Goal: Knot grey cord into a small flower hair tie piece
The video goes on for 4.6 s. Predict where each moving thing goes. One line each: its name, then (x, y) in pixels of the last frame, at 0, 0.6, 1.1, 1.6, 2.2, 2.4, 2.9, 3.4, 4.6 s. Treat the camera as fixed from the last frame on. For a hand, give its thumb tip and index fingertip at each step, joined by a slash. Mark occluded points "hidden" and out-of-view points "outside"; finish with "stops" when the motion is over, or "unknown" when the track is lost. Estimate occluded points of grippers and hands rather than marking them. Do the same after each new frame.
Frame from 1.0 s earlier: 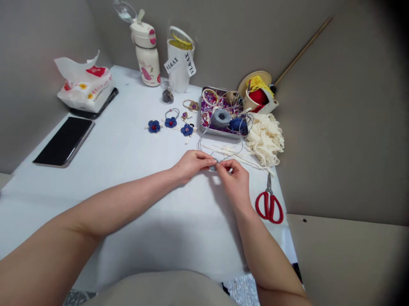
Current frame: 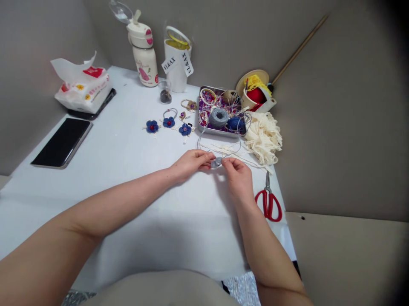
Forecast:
small grey knotted flower: (217, 162) (217, 164) (217, 164) (215, 167) (214, 175) (214, 170) (214, 166) (214, 163) (210, 164)
left hand: (216, 155)/(217, 160) (218, 167)/(216, 170) (219, 164)/(217, 168) (220, 168)/(215, 171) (218, 177)/(215, 177) (217, 171)/(214, 173) (219, 161)/(215, 170) (215, 163)/(217, 164) (215, 170)/(213, 172)
right hand: (224, 159)/(221, 163) (222, 160)/(220, 164) (223, 160)/(222, 166) (224, 161)/(218, 154) (220, 170)/(218, 170) (219, 169)/(219, 171) (220, 166)/(221, 170) (221, 164)/(221, 168) (219, 168)/(219, 170)

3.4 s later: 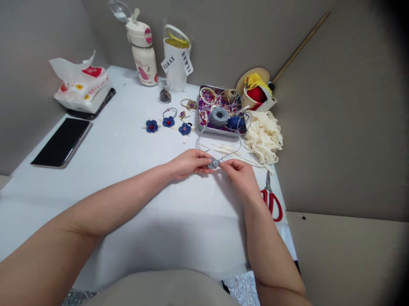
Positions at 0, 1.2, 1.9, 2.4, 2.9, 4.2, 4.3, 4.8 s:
small grey knotted flower: (214, 163) (210, 164) (215, 162) (213, 167) (211, 171) (208, 166) (208, 166) (214, 162)
left hand: (215, 162)/(217, 164) (215, 170)/(213, 172) (214, 162)/(217, 163) (212, 166)/(215, 169) (213, 167)/(212, 172) (209, 171)/(218, 155) (208, 170)/(218, 153) (212, 166)/(215, 150)
right hand: (221, 164)/(221, 168) (219, 168)/(219, 170) (221, 163)/(220, 167) (218, 165)/(219, 169) (216, 168)/(218, 171) (216, 171)/(214, 168) (217, 171)/(214, 169) (219, 164)/(219, 166)

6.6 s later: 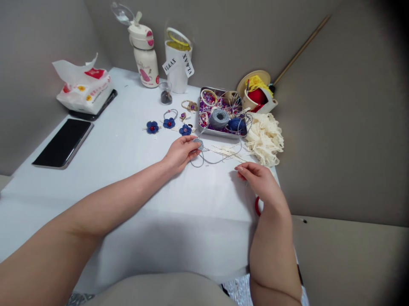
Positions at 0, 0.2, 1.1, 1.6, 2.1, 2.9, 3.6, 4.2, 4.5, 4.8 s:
small grey knotted flower: (199, 144) (202, 149) (211, 167) (210, 162) (209, 162) (208, 157) (210, 158) (207, 156) stops
short white cord: (231, 169) (225, 170) (218, 165) (221, 164) (219, 165) (213, 166) stops
left hand: (203, 144)/(197, 140) (206, 149)/(201, 142) (214, 167)/(217, 161) (213, 167)/(215, 162) (212, 164)/(213, 156) (209, 157)/(207, 152) (212, 162)/(210, 153) (209, 157)/(208, 151) stops
right hand: (238, 168)/(237, 172) (232, 168)/(229, 169) (224, 165)/(223, 163) (234, 167)/(229, 161) (225, 166)/(222, 167) (219, 167)/(216, 167) stops

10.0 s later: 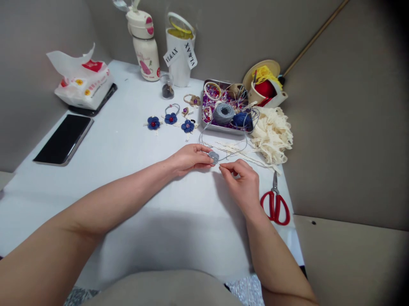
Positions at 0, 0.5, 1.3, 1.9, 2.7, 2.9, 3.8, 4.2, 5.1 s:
small grey knotted flower: (213, 157) (215, 160) (215, 161) stops
short white cord: (217, 167) (217, 169) (217, 170) (219, 172) (219, 173) (220, 173) (219, 178) (218, 173) (218, 173)
left hand: (215, 161)/(212, 152) (215, 164)/(213, 155) (216, 166)/(214, 158) (216, 166)/(216, 158) (215, 165)/(214, 158) (215, 166)/(214, 159) (217, 168)/(216, 163) (219, 166)/(215, 157) (217, 167)/(216, 159)

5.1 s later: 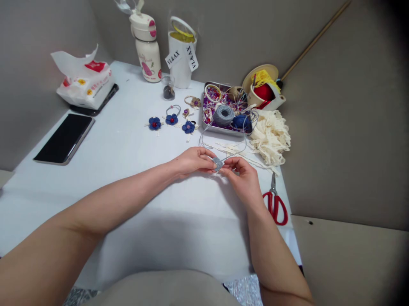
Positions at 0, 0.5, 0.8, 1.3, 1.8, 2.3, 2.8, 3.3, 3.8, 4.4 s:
small grey knotted flower: (218, 163) (214, 166) (213, 166) (219, 177) (218, 180) (218, 180) (218, 179) (218, 170) (217, 174) (219, 177)
short white cord: (219, 173) (220, 173) (220, 173) (222, 172) (231, 174) (232, 172) (233, 172) (236, 167) (236, 167) (229, 166)
left hand: (218, 168)/(216, 160) (215, 172)/(220, 162) (215, 174)/(221, 167) (216, 180)/(223, 169) (214, 183)/(223, 173) (212, 183)/(223, 175) (213, 183)/(223, 174) (215, 172)/(227, 168) (218, 176)/(226, 173) (217, 178)/(224, 171)
right hand: (222, 169)/(225, 164) (219, 170)/(216, 171) (218, 170)/(216, 173) (231, 158)/(231, 164) (257, 149)/(260, 160) (257, 149)/(262, 159) (259, 149)/(263, 159) (251, 155)/(257, 152) (256, 152)/(259, 153) (238, 160)/(237, 158)

